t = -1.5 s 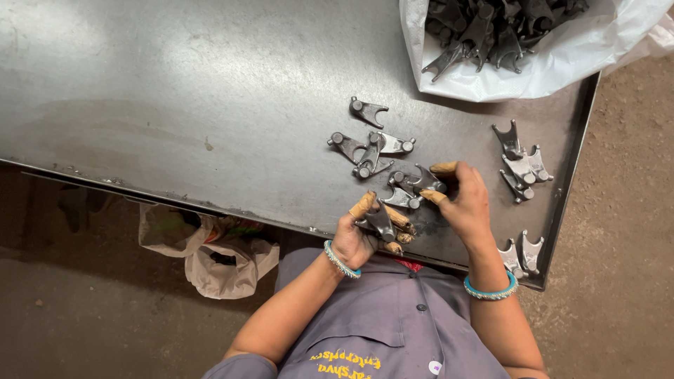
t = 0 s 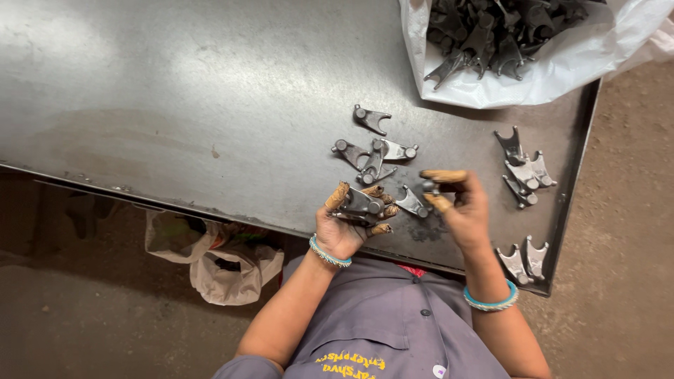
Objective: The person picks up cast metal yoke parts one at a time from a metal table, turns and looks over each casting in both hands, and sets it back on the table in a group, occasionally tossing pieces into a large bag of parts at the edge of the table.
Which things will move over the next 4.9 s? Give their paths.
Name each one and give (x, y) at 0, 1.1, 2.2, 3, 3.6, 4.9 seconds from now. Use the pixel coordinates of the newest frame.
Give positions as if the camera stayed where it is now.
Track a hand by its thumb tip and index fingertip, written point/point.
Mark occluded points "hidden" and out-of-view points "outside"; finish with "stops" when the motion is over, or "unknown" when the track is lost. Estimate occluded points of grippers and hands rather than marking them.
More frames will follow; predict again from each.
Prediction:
bunch of metal yoke castings: (358, 206) (388, 200) (382, 204) hidden hidden hidden
metal yoke casting: (432, 187) (448, 209) (420, 210) hidden hidden hidden
left hand: (339, 184)/(377, 187) (375, 175)/(408, 177) (401, 203)/(401, 193) (218, 285)/(209, 277) (184, 224)/(174, 226) (395, 99)/(374, 48)
right hand: (428, 196)/(438, 179) (466, 212)/(476, 188) (439, 218)/(448, 195) (432, 207)/(438, 193) (428, 218)/(436, 194) (409, 218)/(416, 201)

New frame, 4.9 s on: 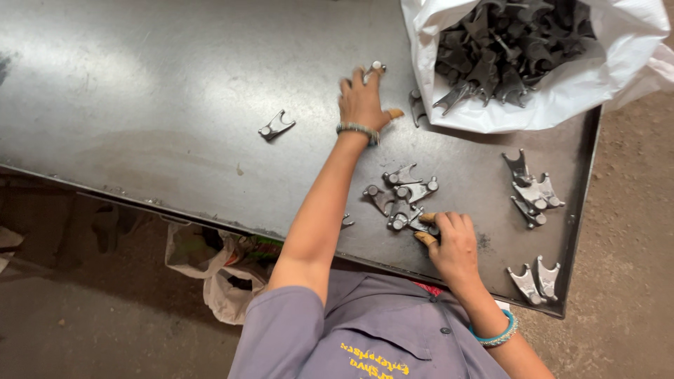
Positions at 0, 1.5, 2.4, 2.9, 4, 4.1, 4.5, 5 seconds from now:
metal yoke casting: (423, 223) (456, 237) (434, 259) (418, 191) hidden hidden hidden hidden
metal yoke casting: (402, 218) (402, 218) (402, 218) (402, 218) (460, 239) (457, 240) (438, 237) (388, 225)
metal yoke casting: (277, 126) (289, 149) (366, 177) (366, 177) hidden hidden hidden hidden
metal yoke casting: (374, 72) (409, 156) stops
metal yoke casting: (347, 221) (347, 221) (378, 211) (378, 211) hidden hidden hidden hidden
left hand: (407, 124)/(387, 78) (308, 159)/(286, 131) (384, 230)/(374, 171) (382, 231)/(377, 173) (445, 238)/(448, 231) (438, 236)/(440, 234) (417, 227)/(422, 227) (383, 202)/(398, 203)
right hand: (420, 235)/(426, 219) (457, 251)/(473, 235) (450, 262)/(453, 261) (423, 219)/(422, 199) (483, 241)/(470, 239) (479, 242)/(466, 241) (462, 237)/(458, 234) (441, 218)/(461, 203)

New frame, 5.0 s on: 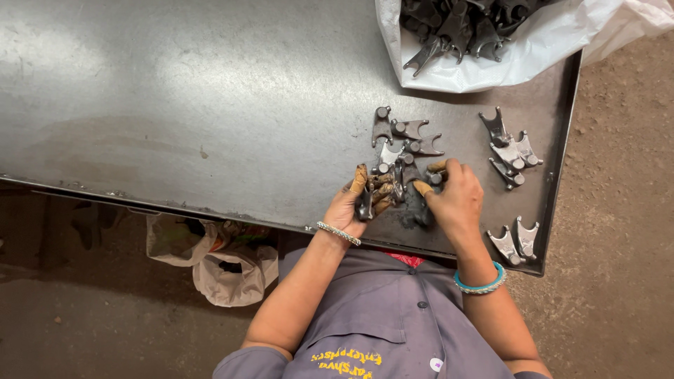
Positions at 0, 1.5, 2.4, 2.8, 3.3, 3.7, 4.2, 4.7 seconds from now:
metal yoke casting: (364, 198) (378, 216) (378, 219) hidden hidden hidden hidden hidden
metal yoke casting: (433, 179) (439, 213) (435, 208) (392, 211) (381, 205) (386, 208) hidden hidden
metal yoke casting: (410, 168) (410, 168) (410, 168) (410, 168) (413, 183) (450, 192) (435, 211) (424, 223)
left hand: (358, 175)/(374, 175) (380, 187)/(393, 183) (390, 199)/(396, 190) (379, 201)/(388, 193) (359, 190)/(388, 183) (367, 197)/(394, 187) (397, 212)/(404, 192) (416, 202)/(424, 198)
right hand: (418, 187)/(438, 170) (433, 219)/(454, 203) (447, 207)/(439, 201) (412, 184)/(408, 172) (410, 193)/(417, 176) (455, 203)/(459, 180) (447, 205)/(440, 185) (445, 212)/(451, 196)

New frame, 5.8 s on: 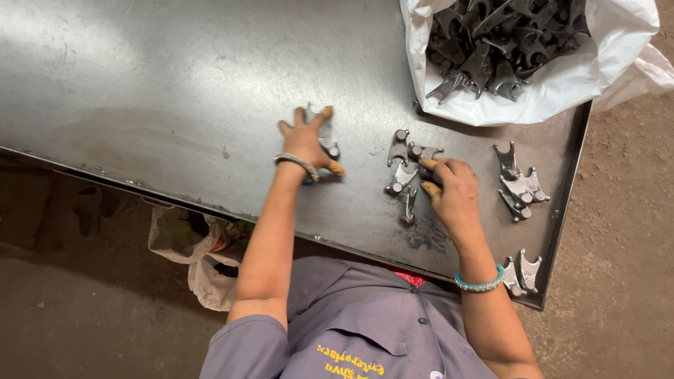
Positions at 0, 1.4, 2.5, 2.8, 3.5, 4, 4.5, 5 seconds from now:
metal yoke casting: (424, 153) (446, 174) (431, 169) stops
metal yoke casting: (409, 205) (409, 205) (427, 212) (433, 214) (465, 224) (479, 218) (407, 215) hidden
metal yoke casting: (313, 118) (361, 185) hidden hidden hidden hidden hidden hidden
metal yoke casting: (329, 141) (396, 227) (404, 239) (386, 228) (394, 232) (405, 235) (398, 238) (391, 241)
metal yoke casting: hidden hidden (440, 199) (440, 199) (440, 199) (440, 199) (441, 205) (444, 219)
left hand: (342, 178)/(331, 109) (405, 206)/(408, 199) (403, 208)/(413, 209) (388, 203)/(394, 200) (409, 221)/(406, 200) (414, 218)/(420, 204) (394, 203)/(408, 204) (403, 220)/(408, 207)
right hand: (423, 187)/(427, 163) (441, 189)/(444, 166) (443, 230)/(441, 214) (417, 229)/(425, 211) (454, 251)/(466, 240) (489, 235)/(473, 225) (430, 221)/(446, 204) (435, 233)/(456, 232)

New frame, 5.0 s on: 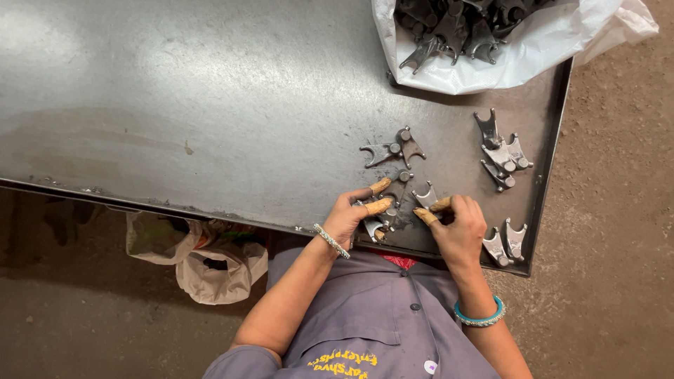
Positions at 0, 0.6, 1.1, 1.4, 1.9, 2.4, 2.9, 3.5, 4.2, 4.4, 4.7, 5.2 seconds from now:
metal yoke casting: (400, 184) (400, 184) (400, 184) (415, 180) (447, 196) (392, 205) hidden hidden hidden hidden hidden hidden
metal yoke casting: (410, 145) (410, 145) (410, 145) (410, 145) (410, 145) (410, 145) (410, 145) (409, 145) (444, 202) (447, 202) (439, 208) (381, 216)
metal yoke casting: (379, 153) (379, 153) (379, 153) (379, 153) (379, 153) (379, 153) (383, 152) (387, 152) (409, 192) (409, 193) (414, 196) (414, 196)
metal yoke casting: (374, 225) (394, 231) hidden hidden hidden hidden hidden hidden hidden hidden hidden hidden
metal yoke casting: (427, 198) (442, 205) (372, 202) (361, 195) (370, 200) hidden hidden hidden hidden hidden hidden hidden
left hand: (385, 202)/(389, 187) (403, 206)/(410, 194) (376, 188)/(400, 192) (366, 183)/(386, 184) (377, 191)/(395, 192) (396, 212)/(399, 206) (441, 7)/(461, 16) (380, 152)/(389, 119) (404, 206)/(406, 178) (409, 210)/(412, 179) (427, 221)/(421, 190) (369, 174)/(393, 182)
right hand: (419, 211)/(440, 208) (455, 211)/(451, 199) (439, 179)/(445, 164) (403, 187)/(421, 167) (462, 191)/(459, 178) (418, 210)/(417, 198) (462, 208)/(466, 191) (403, 167)/(408, 130) (460, 198)/(467, 182) (465, 197)/(465, 183) (457, 202)/(454, 182) (414, 218)/(421, 199)

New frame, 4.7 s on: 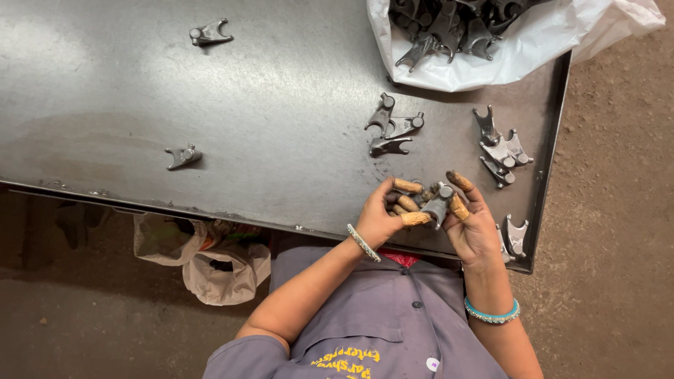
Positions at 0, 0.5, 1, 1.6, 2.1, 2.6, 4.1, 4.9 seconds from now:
metal yoke casting: (438, 205) (380, 214) (352, 196) (364, 202) (372, 188) hidden hidden hidden
metal yoke casting: (416, 197) (416, 197) (405, 190) (424, 192) (377, 184) hidden hidden hidden
metal yoke casting: (380, 113) (380, 113) (380, 113) (380, 113) (380, 113) (387, 131) (408, 186) (459, 179)
metal yoke casting: (404, 125) (404, 125) (404, 125) (404, 125) (404, 125) (407, 151) hidden hidden
metal yoke casting: (390, 146) (390, 146) (390, 146) (390, 146) (390, 146) (398, 162) hidden hidden
left hand: (426, 218)/(419, 188) (368, 172)/(393, 180) (344, 171)/(366, 174) (355, 171)/(386, 181) (384, 161)/(389, 152) (388, 155)/(386, 126) (372, 188)/(387, 192) (379, 196)/(401, 196)
right hand: (457, 199)/(454, 179) (414, 215)/(420, 197) (409, 202)/(419, 176) (439, 201)/(427, 186) (414, 168)/(418, 148) (410, 163)/(416, 150) (424, 192)/(423, 166) (450, 190)/(476, 177)

